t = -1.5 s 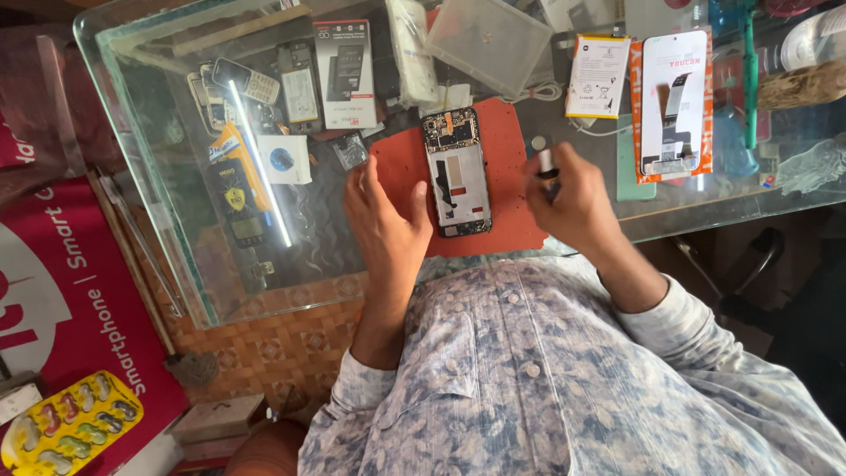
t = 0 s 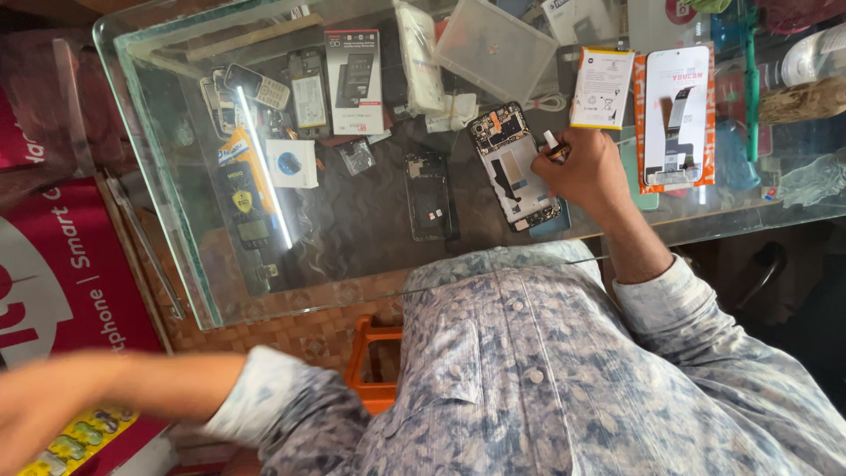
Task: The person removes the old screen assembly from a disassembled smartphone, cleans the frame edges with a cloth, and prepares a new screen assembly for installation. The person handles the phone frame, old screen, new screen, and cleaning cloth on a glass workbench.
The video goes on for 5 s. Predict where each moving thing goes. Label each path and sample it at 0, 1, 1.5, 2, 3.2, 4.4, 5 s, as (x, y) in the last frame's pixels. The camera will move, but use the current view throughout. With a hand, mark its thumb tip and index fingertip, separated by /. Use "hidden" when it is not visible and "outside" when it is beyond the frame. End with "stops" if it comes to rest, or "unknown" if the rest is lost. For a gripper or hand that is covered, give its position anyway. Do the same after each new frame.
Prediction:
red work mat: hidden (427, 180) (485, 164) stops
smartphone frame: (516, 168) (574, 182) (488, 177) (489, 181) (489, 181) (489, 181) (505, 178)
yellow glue tube: (564, 156) (634, 179) (531, 168) (480, 215) (499, 204) (650, 148) (602, 148)
small white glue cap: (550, 139) (623, 158) (520, 150) hidden hidden hidden (549, 94)
left hand: (145, 226)/(124, 211) (373, 193)/(372, 192) (435, 190)/(406, 162) (448, 190)/(487, 176) (504, 196)/(499, 195) (504, 116)/(494, 120) (520, 142)/(470, 106)
right hand: (541, 157)/(549, 160) (604, 172)/(614, 170) (512, 168)/(531, 162) (492, 266)/(480, 191) (503, 209)/(512, 195) (642, 155)/(647, 133) (605, 154)/(595, 151)

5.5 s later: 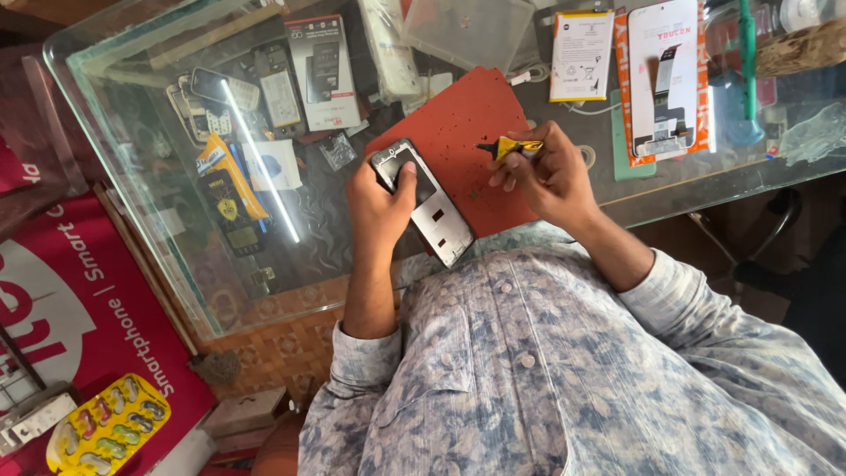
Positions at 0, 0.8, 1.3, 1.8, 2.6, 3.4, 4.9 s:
smartphone frame: (423, 202) (428, 199) (429, 200) (428, 200) (429, 199) (429, 199) (436, 225)
yellow glue tube: (517, 148) (449, 141) (447, 143) (445, 143) (445, 144) (468, 125) (505, 99)
left hand: (409, 163)/(398, 150) (415, 153)/(411, 152) (415, 154)/(414, 159) (414, 155)/(413, 157) (415, 155)/(413, 156) (416, 156)/(413, 160) (429, 185)/(430, 161)
right hand: (515, 156)/(515, 142) (442, 148)/(448, 128) (441, 151)/(444, 130) (441, 152)/(444, 133) (441, 154)/(444, 133) (461, 132)/(470, 120) (491, 139)/(492, 106)

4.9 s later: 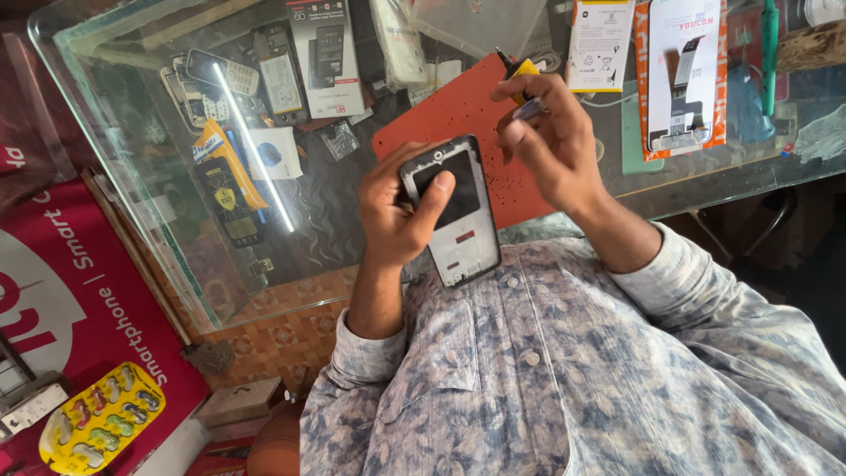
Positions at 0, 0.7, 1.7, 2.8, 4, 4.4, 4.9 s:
smartphone frame: (452, 214) (465, 222) (447, 186) (447, 183) (442, 174) (451, 173) (454, 175)
yellow glue tube: (526, 85) (554, 60) (479, 123) (475, 124) (493, 111) (484, 118) (481, 119)
left hand: (446, 172)/(448, 148) (463, 180)/(463, 155) (438, 136)/(437, 129) (440, 135)/(436, 137) (435, 118)/(426, 104) (432, 122)/(433, 107) (435, 124)/(437, 110)
right hand: (511, 127)/(511, 92) (573, 76)/(544, 71) (474, 130)/(478, 108) (469, 132)/(475, 112) (489, 122)/(496, 93) (478, 124)/(487, 108) (475, 125)/(481, 106)

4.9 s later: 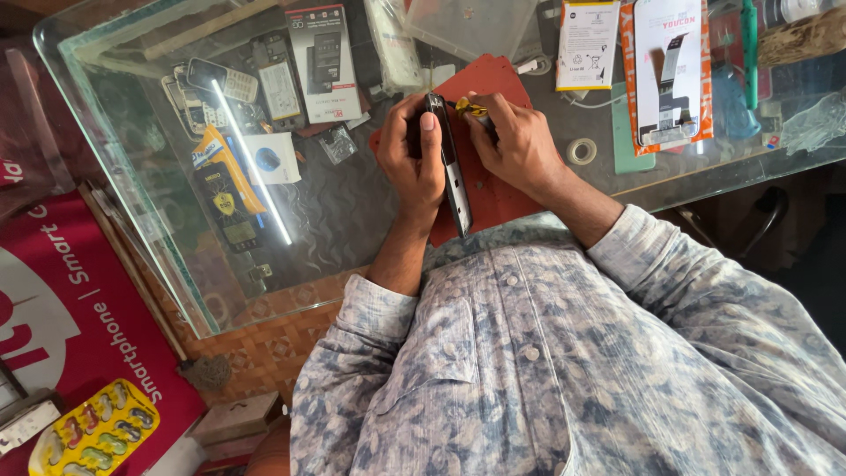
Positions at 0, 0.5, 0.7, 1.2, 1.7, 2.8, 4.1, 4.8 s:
yellow glue tube: (475, 111) (473, 113) (473, 113) (476, 120) (477, 125) (482, 139) (486, 161) (488, 175)
right hand: (469, 118)/(475, 98) (471, 121)/(474, 101) (471, 122)/(474, 101) (473, 128)/(475, 109) (476, 134)/(477, 112) (478, 149)/(482, 130) (484, 170)/(487, 151) (487, 183)/(490, 165)

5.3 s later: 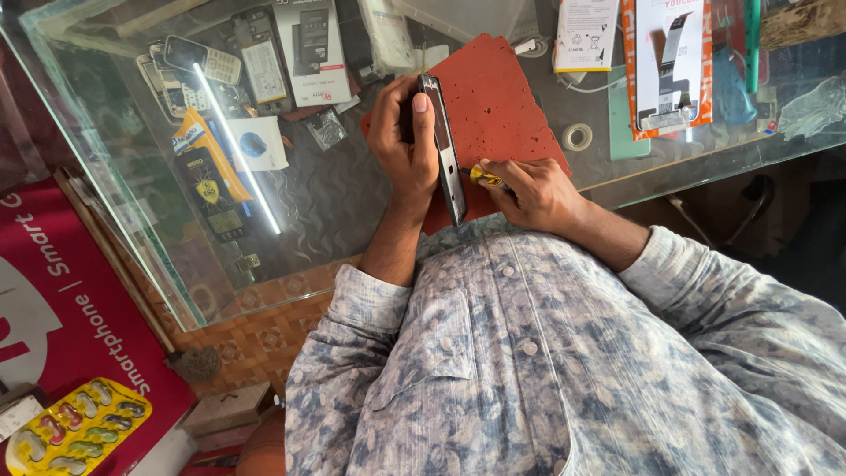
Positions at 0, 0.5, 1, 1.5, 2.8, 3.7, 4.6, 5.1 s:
smartphone frame: (444, 149) (444, 149) (443, 148) (442, 146) (421, 141) (441, 140) (450, 147) (450, 148)
yellow glue tube: (486, 178) (488, 187) (490, 195) (492, 200) (525, 148) (503, 129) (502, 134) (500, 138)
left hand: (421, 98)/(425, 85) (420, 96)/(425, 83) (419, 95)/(426, 82) (418, 95)/(424, 78) (394, 105)/(385, 91) (438, 174)/(415, 155) (451, 181)/(433, 166) (454, 183)/(431, 162)
right hand: (491, 189)/(486, 163) (492, 196)/(488, 174) (491, 201)/(487, 181) (495, 206)/(490, 187) (525, 157)/(517, 124) (498, 138)/(503, 119) (498, 142)/(504, 124) (497, 147)/(504, 133)

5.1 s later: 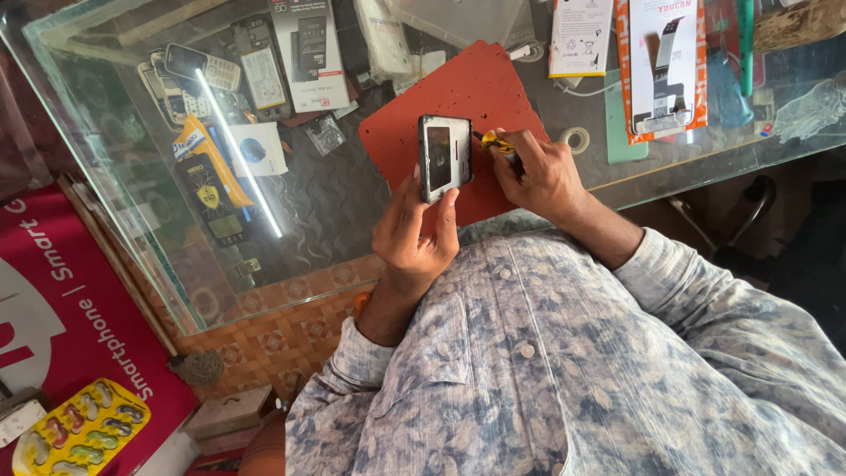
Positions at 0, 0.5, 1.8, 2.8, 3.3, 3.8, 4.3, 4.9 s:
smartphone frame: (448, 156) (448, 156) (447, 155) (447, 156) (446, 157) (425, 148) (418, 146) (437, 123)
yellow glue tube: (498, 144) (499, 149) (501, 167) (501, 183) (502, 187) (558, 138) (506, 211) (521, 135)
left hand: (452, 190)/(429, 170) (452, 189)/(428, 170) (448, 189)/(422, 167) (447, 188)/(423, 168) (447, 189)/(425, 171) (414, 190)/(399, 158) (322, 185)/(374, 135) (305, 176)/(378, 144)
right hand: (495, 154)/(502, 140) (495, 159)/(502, 144) (501, 176)/(504, 159) (499, 189)/(502, 172) (499, 195)/(502, 176) (559, 135)/(555, 144) (505, 213)/(488, 208) (529, 122)/(509, 131)

